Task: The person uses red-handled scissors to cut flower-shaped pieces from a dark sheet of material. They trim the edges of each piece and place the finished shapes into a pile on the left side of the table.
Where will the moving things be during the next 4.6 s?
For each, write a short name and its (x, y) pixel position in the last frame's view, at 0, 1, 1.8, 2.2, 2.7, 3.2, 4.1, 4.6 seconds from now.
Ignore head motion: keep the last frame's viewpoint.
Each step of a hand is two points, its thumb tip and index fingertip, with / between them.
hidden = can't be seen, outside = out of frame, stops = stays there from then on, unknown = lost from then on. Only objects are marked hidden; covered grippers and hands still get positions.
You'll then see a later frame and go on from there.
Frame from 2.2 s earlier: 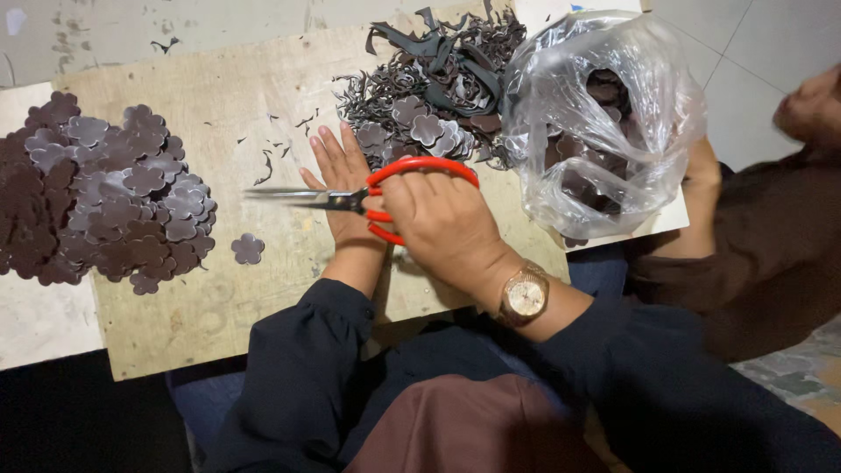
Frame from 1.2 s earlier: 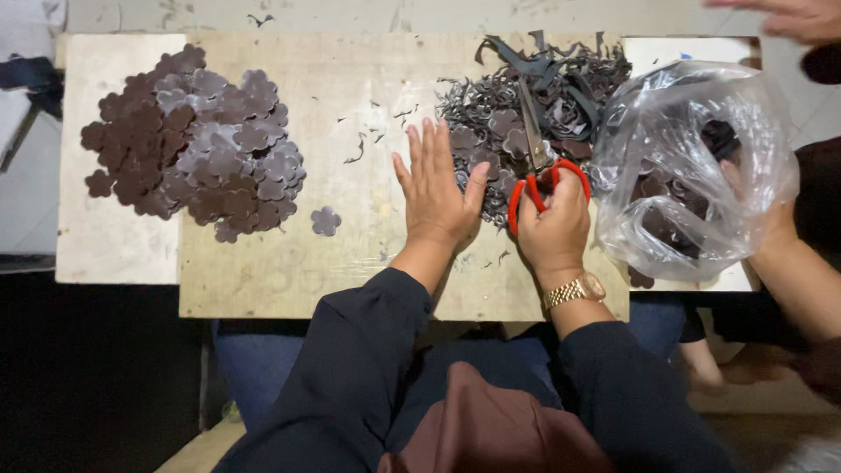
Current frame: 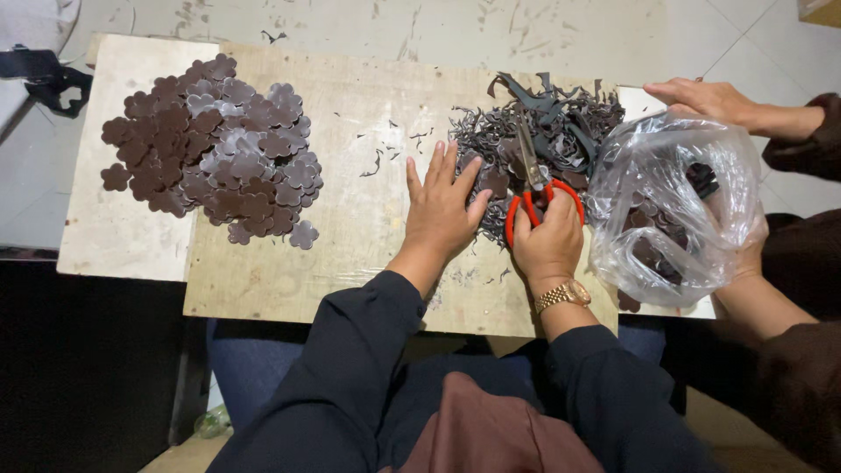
left hand: (486, 195)/(475, 160) (489, 196)/(474, 170) (493, 194)/(477, 167) (492, 195)/(485, 164) stops

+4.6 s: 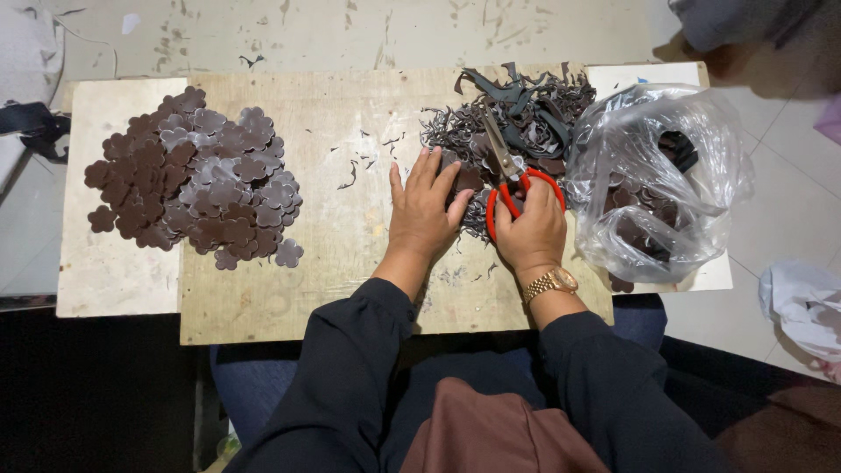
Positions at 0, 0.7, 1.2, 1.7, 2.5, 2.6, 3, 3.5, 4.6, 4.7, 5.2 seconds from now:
dark brown flower cutout: hidden hidden (455, 162) (463, 177) (459, 169) (458, 169) (424, 171) (434, 182) (441, 172) (434, 175) (429, 173)
left hand: (470, 194)/(456, 163) (470, 194)/(459, 163) (467, 192)/(456, 165) (466, 188)/(455, 167) (459, 189)/(452, 175) (456, 193)/(452, 180) (424, 178)/(413, 172) (440, 188)/(432, 181) (447, 187)/(443, 180) (443, 182)/(437, 177) (437, 176)/(431, 169)

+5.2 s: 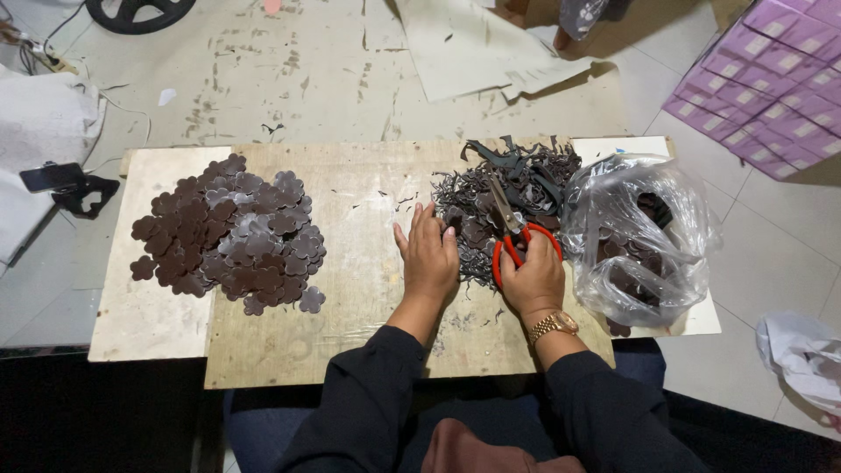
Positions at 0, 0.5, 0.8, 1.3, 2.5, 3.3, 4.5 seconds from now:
red-handled scissors: (514, 227) (514, 228) (515, 229) (513, 227) (513, 227) (520, 236) (393, 316)
dark brown flower cutout: (444, 227) (446, 227) (447, 228) (446, 227) (448, 227) (431, 239) hidden
left hand: (451, 230)/(445, 224) (453, 228)/(445, 224) (454, 227)/(446, 221) (453, 226)/(446, 221) (455, 226)/(447, 222) (430, 241)/(427, 240) (420, 297)/(419, 285)
right hand: (502, 246)/(524, 229) (501, 246)/(522, 232) (500, 245)/(521, 232) (501, 246)/(521, 235) (500, 247)/(521, 234) (503, 251)/(528, 235) (399, 355)/(428, 280)

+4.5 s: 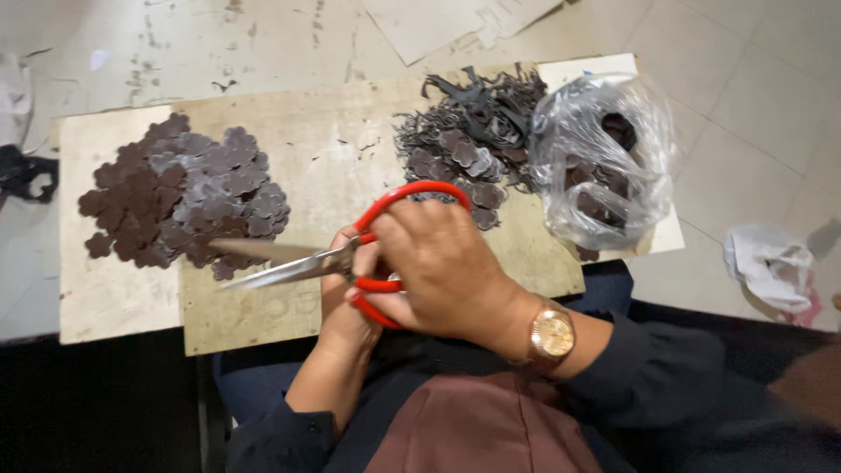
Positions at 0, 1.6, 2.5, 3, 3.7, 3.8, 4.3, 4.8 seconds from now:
red-handled scissors: (344, 259) (348, 456) (420, 298) (409, 307) (410, 305) (411, 304) (417, 306) (411, 297)
dark brown flower cutout: hidden (387, 240) (364, 260) (368, 264) (375, 263) (375, 262) (378, 263) (377, 255)
left hand: (379, 240)/(377, 228) (367, 248)/(370, 246) (356, 264)/(351, 260) (364, 269)/(356, 259) (371, 266)/(365, 258) (372, 266)/(366, 258) (374, 265)/(370, 256) (371, 255)/(368, 250)
right hand: (356, 297)/(376, 218) outside/(359, 455) (427, 345)/(404, 309) (415, 349)/(396, 309) (411, 346)/(396, 319) (411, 346)/(396, 321) (416, 343)/(400, 323) (421, 332)/(396, 311)

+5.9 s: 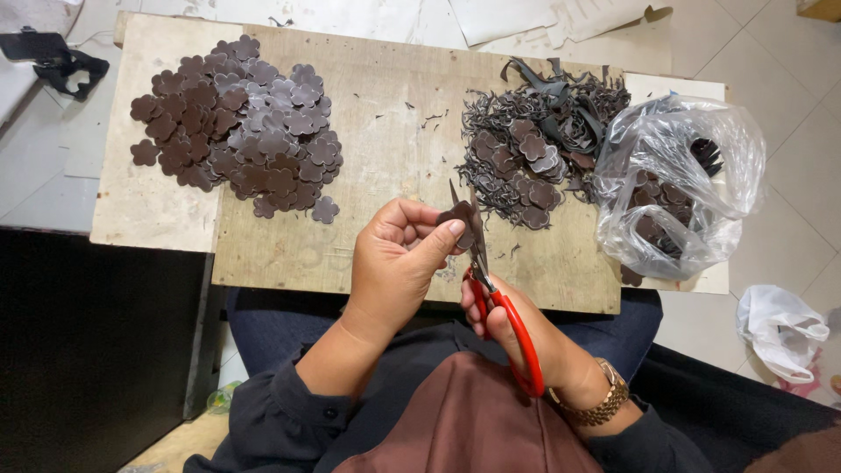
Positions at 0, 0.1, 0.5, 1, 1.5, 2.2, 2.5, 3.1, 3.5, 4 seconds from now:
right hand: (500, 314)/(463, 306) (499, 313)/(464, 309) (513, 327)/(458, 286) (502, 317)/(461, 301) (501, 318)/(467, 306) (506, 325)/(460, 299) (504, 328)/(462, 303) (501, 327)/(467, 308) (504, 320)/(457, 285) (509, 323)/(468, 310)

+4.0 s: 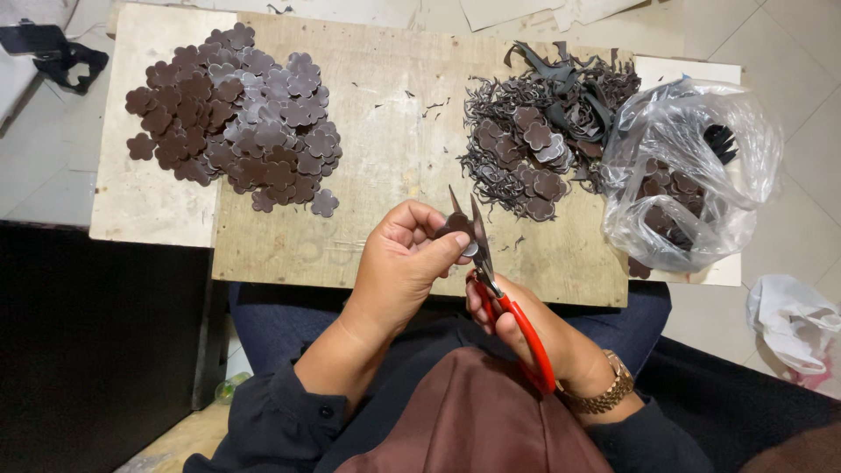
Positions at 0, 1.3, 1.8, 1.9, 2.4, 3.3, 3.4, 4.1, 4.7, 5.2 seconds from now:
dark brown flower cutout: (459, 235) (468, 245) (469, 242) (469, 242) (463, 244) (443, 236) (445, 236) (447, 238) (437, 229) (435, 229)
right hand: (510, 322)/(469, 307) (500, 325)/(456, 296) (488, 300)/(460, 299) (488, 299)/(462, 301) (489, 303)/(471, 311) (489, 315)/(451, 304) (487, 311)/(452, 304) (486, 305)/(469, 317) (487, 310)/(459, 312) (480, 301)/(469, 317)

